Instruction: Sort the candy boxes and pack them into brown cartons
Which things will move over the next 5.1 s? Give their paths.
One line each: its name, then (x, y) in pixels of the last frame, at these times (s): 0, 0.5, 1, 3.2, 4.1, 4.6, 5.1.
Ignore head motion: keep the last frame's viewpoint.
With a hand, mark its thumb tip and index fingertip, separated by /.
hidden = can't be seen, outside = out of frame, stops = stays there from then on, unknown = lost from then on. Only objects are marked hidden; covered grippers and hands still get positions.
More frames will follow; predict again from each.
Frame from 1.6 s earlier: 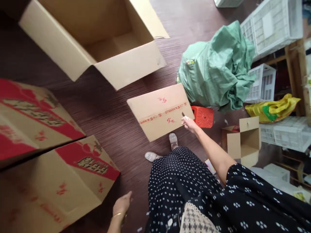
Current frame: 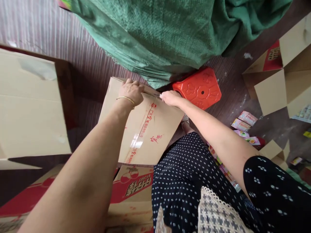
brown carton of green and pink candy boxes: (141, 124) (141, 121) (135, 122) (130, 148) (143, 143) (135, 145) (120, 140)
small pale green knife: (158, 96) (156, 94) (192, 101) hidden (187, 131) (172, 126) (160, 122)
left hand: (140, 93)/(143, 91) (141, 92)/(143, 91) (135, 99)/(140, 94) (146, 168)/(146, 161) (153, 142)/(157, 136) (110, 155)/(119, 147) (98, 143)/(101, 136)
right hand: (160, 96)/(163, 100) (156, 95)/(160, 96) (190, 103)/(192, 105) (140, 136)/(147, 132) (179, 143)/(183, 140) (164, 139)/(165, 137) (151, 135)/(154, 133)

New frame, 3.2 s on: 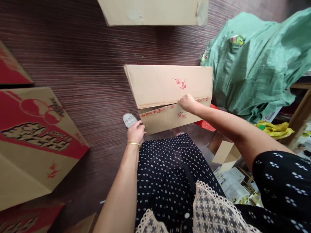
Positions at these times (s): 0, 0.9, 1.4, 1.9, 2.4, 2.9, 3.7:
brown carton of green and pink candy boxes: (170, 100) (177, 108) (184, 104) (179, 90) (185, 93) (182, 101) (171, 104)
small pale green knife: hidden (183, 133) (175, 120) (172, 109) (182, 111) (194, 115) outside
left hand: (143, 126)/(145, 121) (177, 114)/(179, 114) (166, 88)/(167, 90) (176, 75)/(172, 73) (176, 109)/(171, 111) (111, 133)/(112, 126) outside
right hand: (188, 103)/(187, 105) (195, 132)/(194, 132) (193, 120)/(187, 120) (189, 110)/(184, 110) (218, 112)/(215, 114) (199, 116)/(192, 118) (167, 131)/(167, 126)

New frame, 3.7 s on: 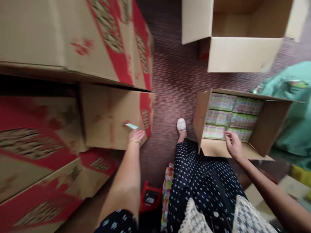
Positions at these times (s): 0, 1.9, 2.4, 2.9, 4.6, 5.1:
brown carton of green and pink candy boxes: (232, 120) (197, 117) (197, 112) (198, 107) (202, 122) (193, 118)
left hand: (141, 126)/(142, 126) (181, 152)/(178, 155) unknown
right hand: (225, 136)/(223, 134) (232, 101)/(229, 99) unknown

